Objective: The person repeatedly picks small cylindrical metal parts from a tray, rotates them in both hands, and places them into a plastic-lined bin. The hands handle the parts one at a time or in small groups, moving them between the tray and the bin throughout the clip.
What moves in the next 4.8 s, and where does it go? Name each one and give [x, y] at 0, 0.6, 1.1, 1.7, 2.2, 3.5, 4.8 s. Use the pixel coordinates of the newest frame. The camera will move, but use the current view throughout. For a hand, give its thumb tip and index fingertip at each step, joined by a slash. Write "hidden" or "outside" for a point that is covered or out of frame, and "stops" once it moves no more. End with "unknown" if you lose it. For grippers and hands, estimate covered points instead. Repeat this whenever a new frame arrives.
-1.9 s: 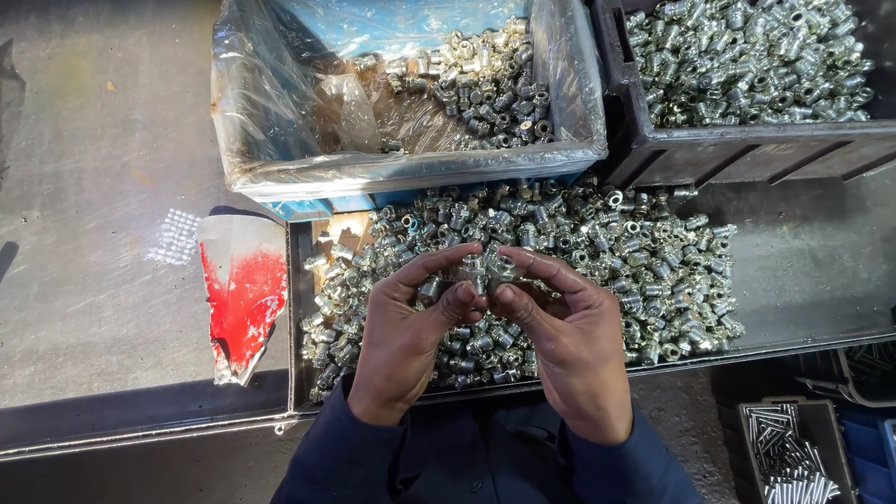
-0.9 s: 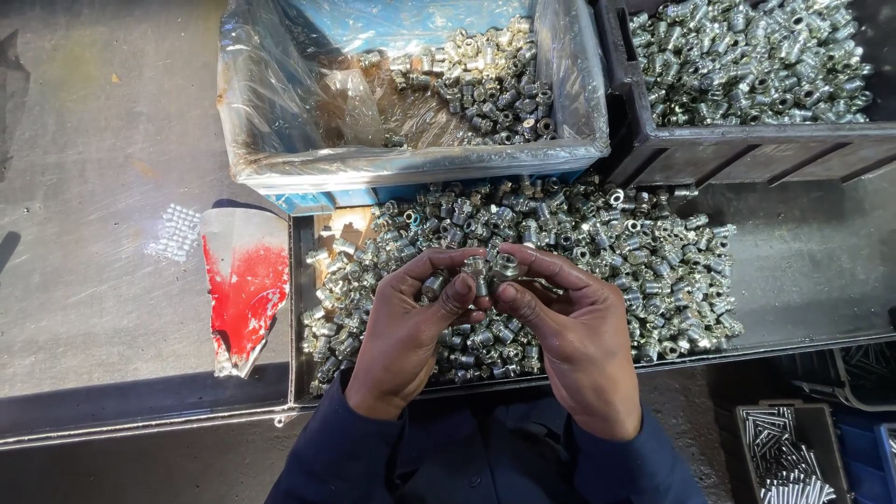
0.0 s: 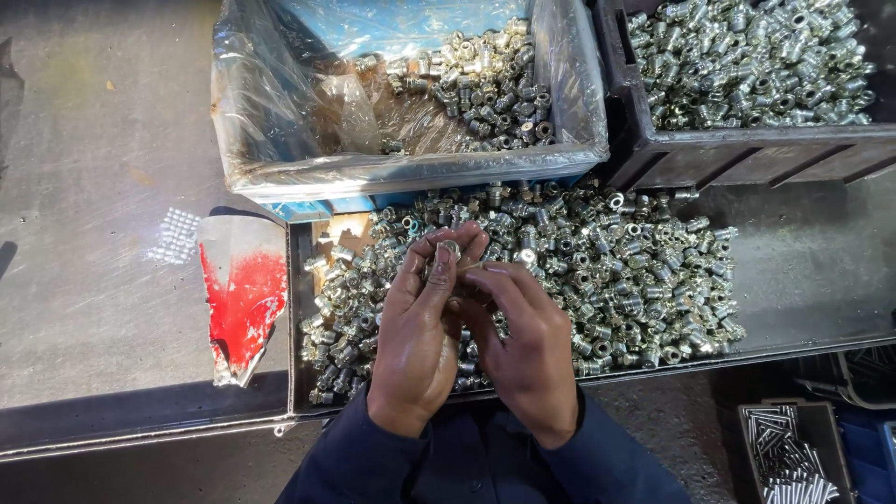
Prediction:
small threaded metal fitting: [448, 252] [439, 253] [462, 288] hidden hidden [470, 284] [473, 279]
left hand: [444, 257]/[455, 238] [417, 254]/[458, 236] [490, 317]/[460, 283] [475, 388]/[462, 345] [459, 403]/[446, 380] [467, 303]/[465, 256] [468, 294]/[473, 255]
right hand: [459, 301]/[461, 269] [450, 325]/[455, 268] [508, 292]/[513, 256] [501, 279]/[505, 250] [502, 287]/[508, 257] [500, 303]/[499, 260] [504, 301]/[504, 255]

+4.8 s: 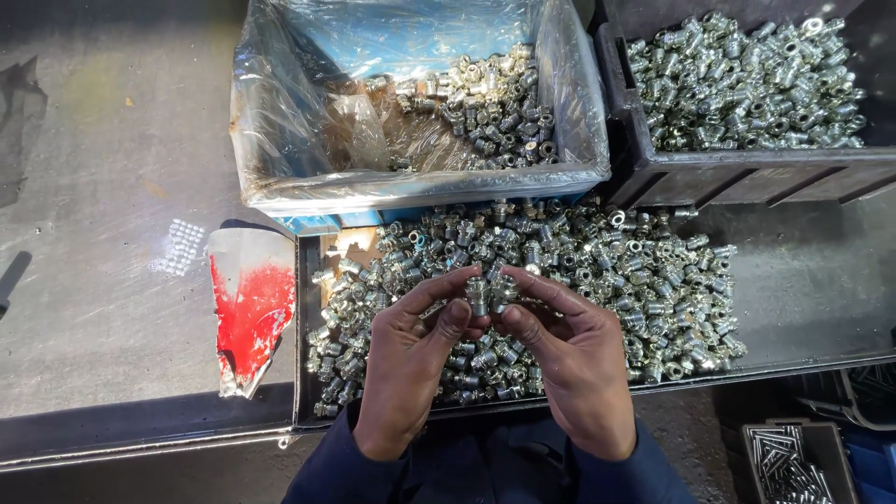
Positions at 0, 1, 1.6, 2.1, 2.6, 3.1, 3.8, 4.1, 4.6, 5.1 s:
small threaded metal fitting: [503, 290] [503, 248] hidden hidden hidden hidden hidden hidden hidden hidden
small threaded metal fitting: [477, 294] hidden hidden hidden hidden [411, 391] [437, 327] [448, 301] [457, 303] [467, 312]
small threaded metal fitting: hidden hidden hidden hidden hidden hidden hidden hidden [424, 312] [428, 330]
small threaded metal fitting: hidden hidden hidden hidden hidden hidden [467, 290] [479, 291] [490, 315] [496, 319]
right hand: [507, 316]/[508, 270] [518, 257]/[503, 231] [487, 130]/[480, 90] [484, 161]/[484, 118] [481, 143]/[482, 149] [519, 129]/[513, 131] [476, 306]/[467, 276] [488, 304]/[485, 269] [476, 335]/[475, 296] [479, 336]/[472, 296]

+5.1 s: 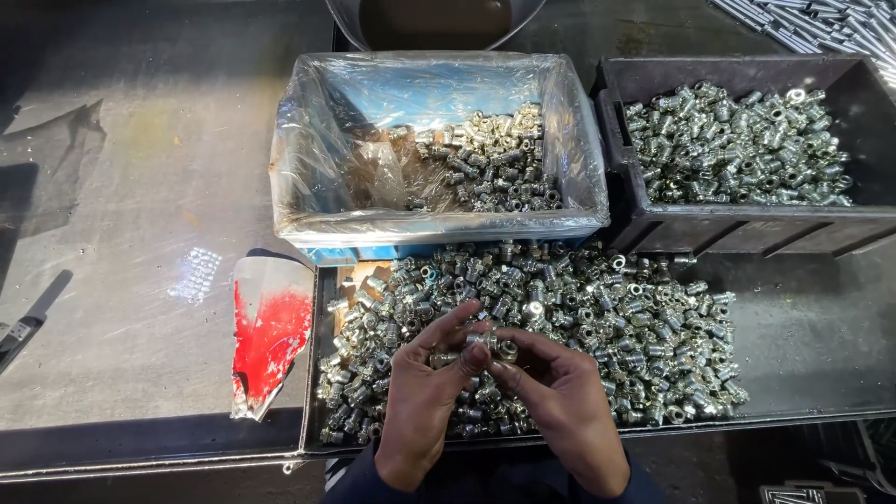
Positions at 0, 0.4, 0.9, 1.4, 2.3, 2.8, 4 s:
small threaded metal fitting: [505, 350] [516, 342] [508, 335] [515, 327] [513, 325] hidden [516, 331]
left hand: [487, 351]/[476, 303] [507, 372]/[491, 335] [488, 358]/[486, 316] [486, 350]/[487, 313] [485, 341]/[487, 310] [456, 314]/[468, 292] [482, 353]/[484, 314]
right hand: [489, 366]/[484, 328] [504, 364]/[512, 325] [507, 363]/[509, 316] [520, 351]/[518, 308] [511, 347]/[511, 305] [465, 364]/[470, 312] [508, 353]/[515, 315]

